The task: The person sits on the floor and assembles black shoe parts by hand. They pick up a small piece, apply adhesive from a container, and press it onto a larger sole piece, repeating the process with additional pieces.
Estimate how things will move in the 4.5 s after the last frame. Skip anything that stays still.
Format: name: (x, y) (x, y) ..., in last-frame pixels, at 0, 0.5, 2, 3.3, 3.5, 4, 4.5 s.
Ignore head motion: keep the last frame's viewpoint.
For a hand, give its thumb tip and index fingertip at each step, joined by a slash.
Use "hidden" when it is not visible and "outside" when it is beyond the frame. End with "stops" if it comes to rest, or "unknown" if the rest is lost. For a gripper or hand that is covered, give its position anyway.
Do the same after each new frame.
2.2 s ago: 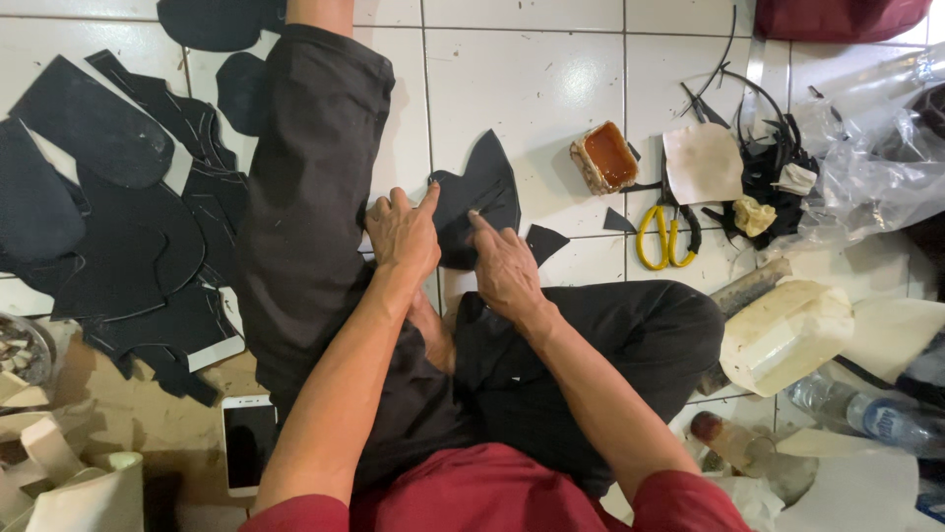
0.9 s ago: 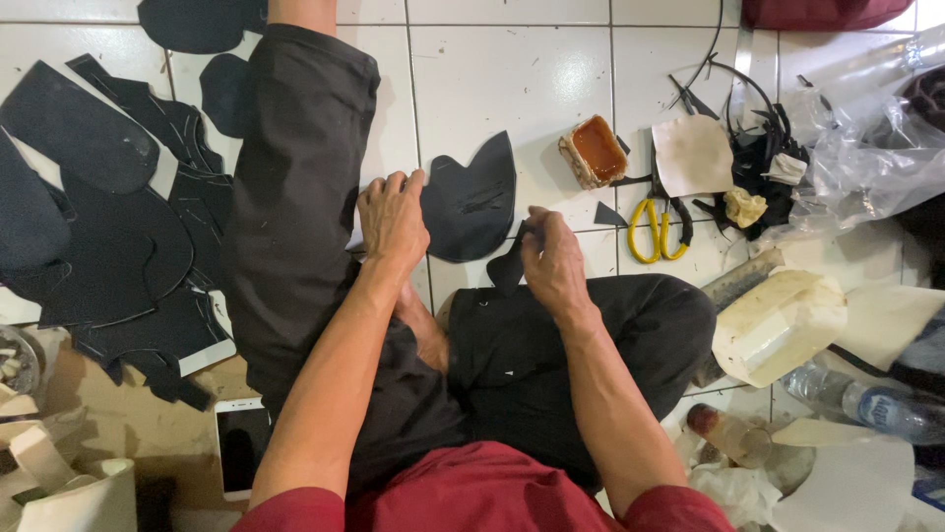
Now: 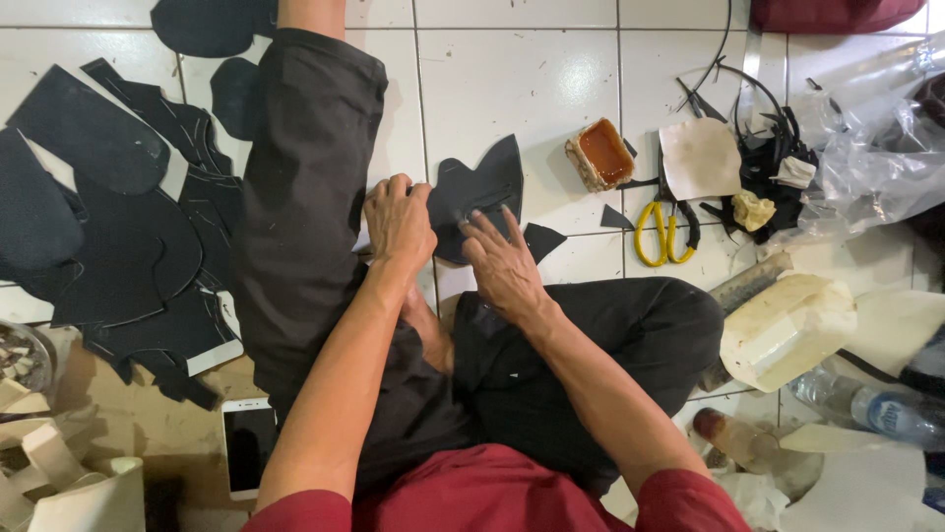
large black winged shoe piece: (478, 195) (438, 162) stops
small black curved shoe piece: (542, 244) (542, 244) (545, 218) (531, 218) stops
left hand: (417, 218)/(428, 192) (417, 211)/(421, 188) (484, 235)/(489, 225) stops
right hand: (472, 254)/(467, 253) (580, 236)/(577, 223) (543, 240)/(538, 233) (536, 229)/(529, 222) (525, 245)/(512, 240) (524, 252)/(513, 241) (510, 264)/(501, 259)

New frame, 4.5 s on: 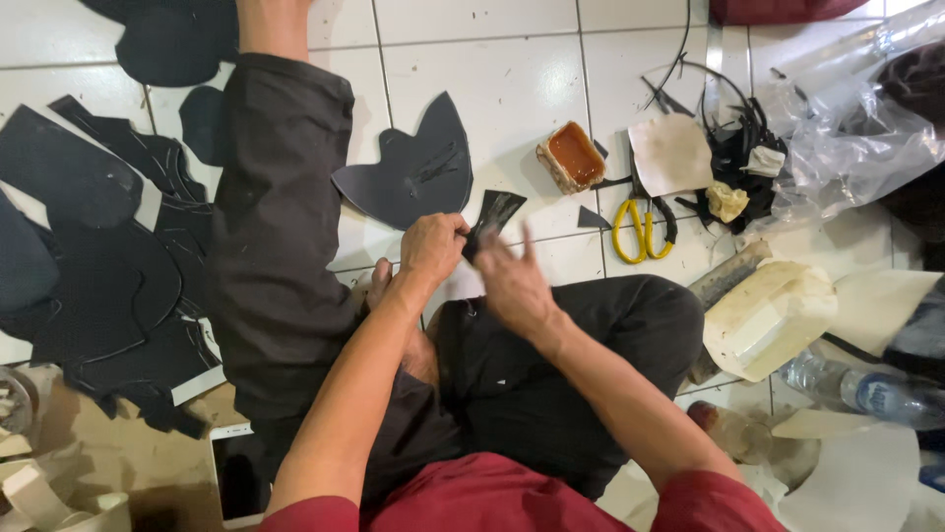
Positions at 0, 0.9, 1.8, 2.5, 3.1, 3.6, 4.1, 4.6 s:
large black winged shoe piece: (412, 174) (412, 174) (412, 174) (438, 200) stops
small black curved shoe piece: (492, 222) (480, 238) (503, 213) (488, 236) (464, 228) (458, 205) stops
left hand: (460, 237)/(466, 235) (462, 258)/(469, 246) (386, 223)/(375, 196) (387, 214)/(400, 181) (433, 229)/(425, 216) (427, 214)/(422, 193) stops
right hand: (487, 271)/(479, 266) (538, 236)/(540, 218) (531, 221)/(528, 223) (529, 237)/(529, 238) (500, 225)/(498, 228) (493, 211)/(496, 207) (496, 210)/(510, 204) (495, 209)/(508, 204)

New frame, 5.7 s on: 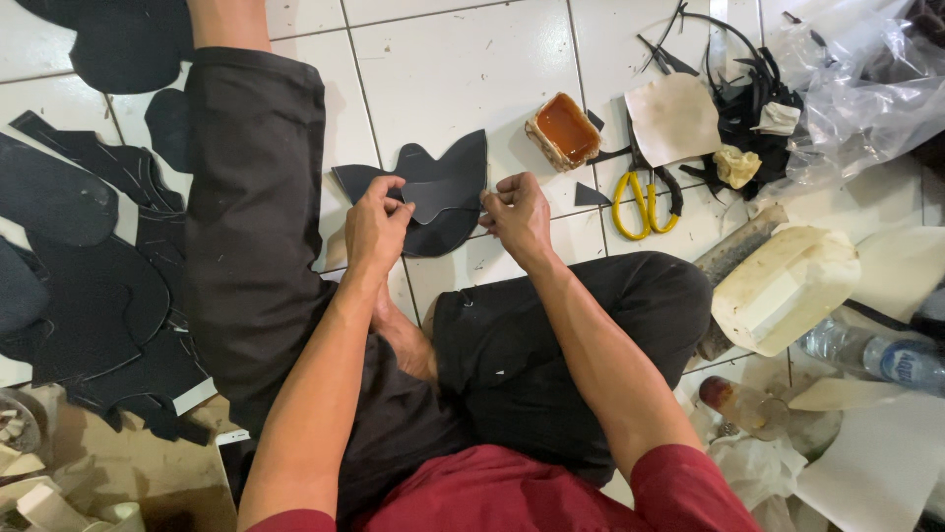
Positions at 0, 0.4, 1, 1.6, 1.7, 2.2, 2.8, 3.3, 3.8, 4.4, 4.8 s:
left hand: (410, 206)/(403, 186) (409, 205)/(404, 185) (410, 206)/(406, 186) (410, 206)/(405, 187) (410, 206)/(405, 187) (410, 206)/(405, 186) (408, 207)/(404, 186) (409, 205)/(404, 186) (422, 201)/(416, 180) (411, 198)/(408, 182) (390, 202)/(388, 188)

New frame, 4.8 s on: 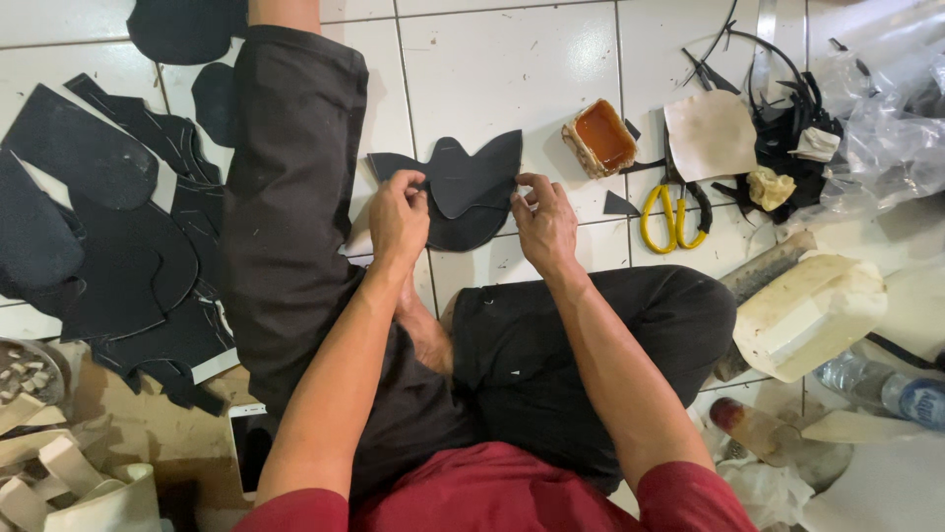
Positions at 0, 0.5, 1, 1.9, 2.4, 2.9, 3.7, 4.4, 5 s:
large black winged shoe piece: (450, 194) (450, 194) (450, 194) (450, 194) (450, 194) (450, 194) (450, 194) (450, 194) (444, 213)
small black curved shoe piece: (465, 188) (468, 189) (457, 194) (457, 194) (457, 194) (457, 194) hidden hidden (454, 209)
left hand: (422, 194)/(421, 179) (440, 207)/(427, 177) (385, 207)/(368, 186) (390, 199)/(383, 171) (501, 240)/(489, 197) (506, 247)/(486, 200) (445, 80)/(401, 39) (539, 174)/(521, 119) (437, 211)/(429, 166)
right hand: (517, 198)/(519, 182) (516, 198)/(519, 181) (540, 192)/(536, 181) (530, 198)/(526, 189) (516, 196)/(530, 193) (511, 198)/(529, 192) (552, 182)/(545, 191) (564, 187)/(555, 190) (557, 190)/(546, 197)

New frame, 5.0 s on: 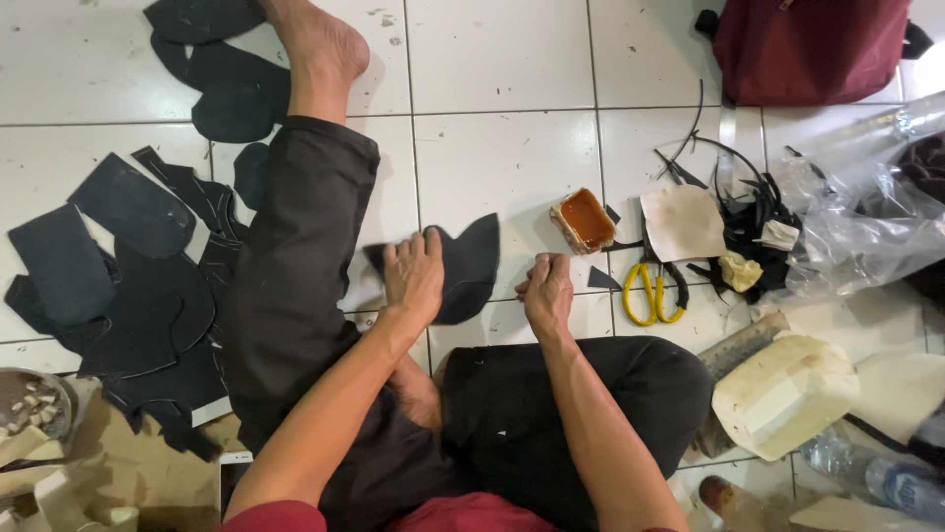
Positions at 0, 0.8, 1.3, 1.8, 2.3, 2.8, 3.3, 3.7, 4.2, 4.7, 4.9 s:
large black winged shoe piece: (443, 273) (443, 149) stops
small black curved shoe piece: (453, 270) (444, 141) stops
large black winged shoe piece: (151, 309) (151, 309) (151, 309) (151, 309) (151, 309) (151, 309) (142, 299) (132, 292) (481, 252) (478, 277) (478, 275)
left hand: (437, 271)/(432, 232) (342, 176)/(307, 127) (373, 304)/(340, 259) (392, 316)/(370, 278) (223, 291)/(225, 280) (210, 320)/(149, 304) (201, 337)/(160, 298) (78, 342)/(69, 328) (456, 282)/(470, 260) (439, 294)/(436, 265) (403, 275)/(406, 250)
right hand: (544, 258)/(535, 264) (542, 267)/(535, 270) (534, 271)/(532, 271) (538, 271)/(538, 269) (533, 270)/(536, 269) (537, 264)/(540, 262) (531, 266)/(530, 266) (535, 264)/(530, 266) (545, 258)/(534, 260) (537, 275)/(561, 249) (540, 278)/(558, 249)

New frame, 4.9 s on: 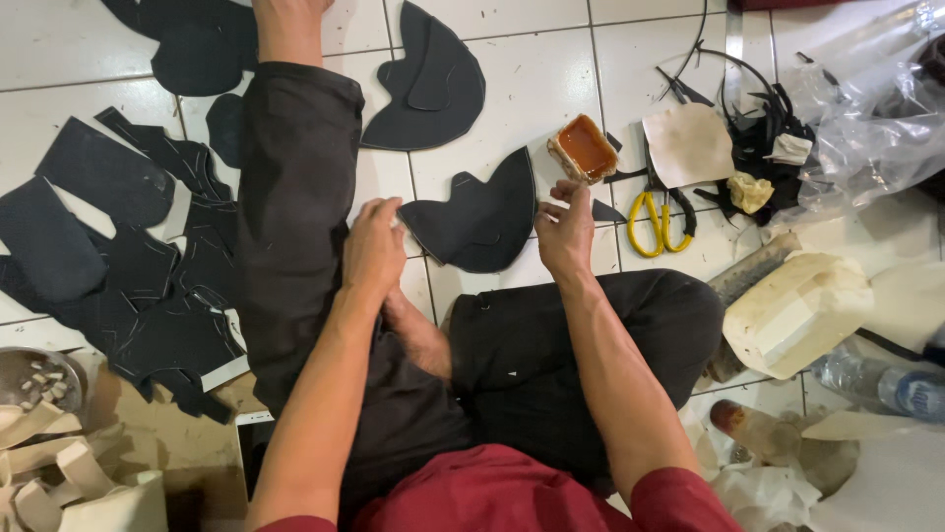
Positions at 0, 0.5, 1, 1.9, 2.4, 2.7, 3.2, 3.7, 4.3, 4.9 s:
small black curved shoe piece: (470, 226) (470, 226) (468, 224) (470, 224) (462, 217) (419, 177) (430, 181) stops
left hand: (401, 226)/(402, 200) (429, 264)/(434, 232) (432, 251)/(429, 229) (441, 257)/(431, 231) (441, 236)/(431, 221) (414, 212)/(401, 210) stops
right hand: (544, 219)/(562, 186) (582, 191)/(585, 180) (496, 236)/(504, 217) (567, 172)/(611, 128) (585, 187)/(595, 153) (580, 201)/(590, 166) (485, 255)/(480, 221) (477, 269)/(472, 259) (464, 263)/(462, 259) (481, 274)/(475, 262)

